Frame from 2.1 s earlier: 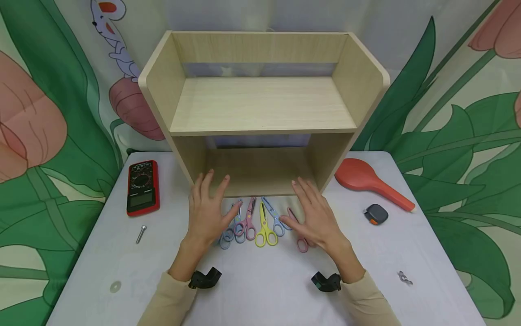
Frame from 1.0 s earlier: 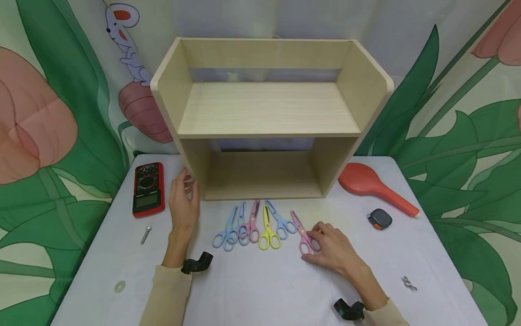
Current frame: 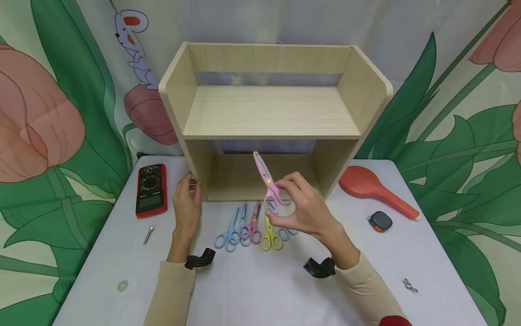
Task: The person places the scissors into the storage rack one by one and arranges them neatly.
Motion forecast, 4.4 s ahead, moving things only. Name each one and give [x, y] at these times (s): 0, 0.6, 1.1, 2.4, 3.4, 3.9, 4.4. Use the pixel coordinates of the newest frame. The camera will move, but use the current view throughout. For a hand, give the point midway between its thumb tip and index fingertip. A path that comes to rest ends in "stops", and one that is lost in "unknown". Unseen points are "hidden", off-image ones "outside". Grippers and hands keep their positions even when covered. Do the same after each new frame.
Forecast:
pink scissors: [269, 184] [224, 124] [204, 117] stops
pink scissors: [254, 223] [254, 223] [254, 223] [254, 223] [254, 223] [254, 223] [247, 205]
right hand: [274, 201] [227, 138] [201, 126] [240, 197] [252, 237] [254, 238] [248, 222]

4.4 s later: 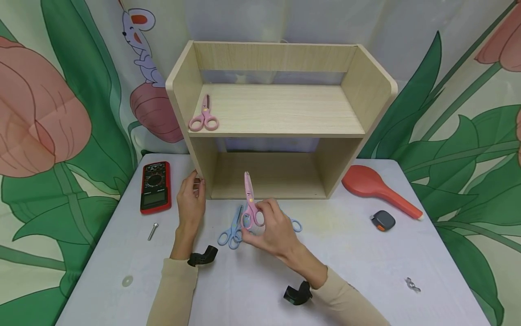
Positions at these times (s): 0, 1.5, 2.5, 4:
pink scissors: [251, 203] [234, 115] stops
right hand: [251, 219] [230, 127] [247, 204] [247, 232]

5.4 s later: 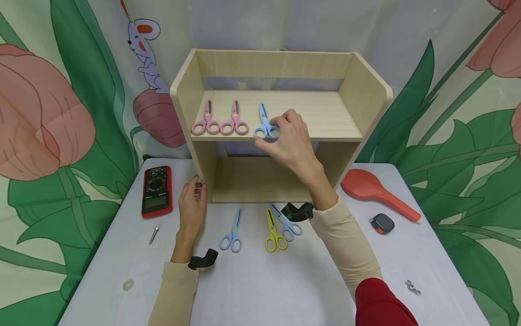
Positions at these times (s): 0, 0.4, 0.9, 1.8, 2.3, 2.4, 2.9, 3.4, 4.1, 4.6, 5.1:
blue scissors: [234, 233] [234, 233] [234, 233] [234, 233] [236, 227] [237, 227] [239, 224] [249, 202] [290, 124] [290, 120] [287, 118]
right hand: [267, 132] [261, 126] [263, 129] [233, 228] [239, 239] [240, 239] [243, 236] [253, 218] [292, 137] [293, 128] [293, 123]

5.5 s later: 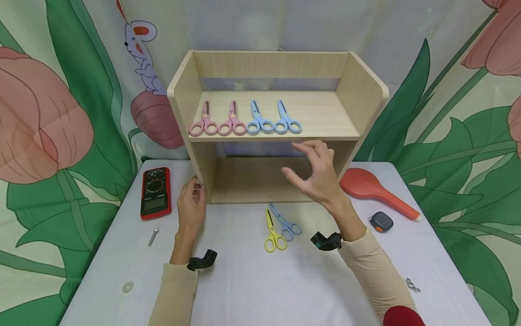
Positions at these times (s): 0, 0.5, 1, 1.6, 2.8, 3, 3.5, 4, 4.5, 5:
blue scissors: [283, 222] [283, 222] [284, 222] [284, 220] [316, 127] [315, 120] stops
right hand: [291, 159] [290, 212] [290, 233] [291, 232] [318, 141] [318, 131] [316, 128] [317, 124] [299, 175] [278, 228]

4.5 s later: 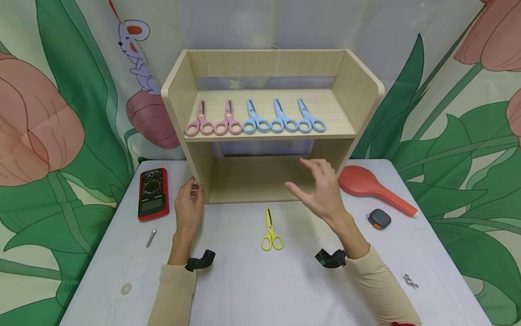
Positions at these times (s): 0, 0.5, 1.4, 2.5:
yellow scissors: [271, 231] [271, 231] [268, 225] [341, 136]
right hand: [296, 174] [276, 227] [273, 239] [341, 149]

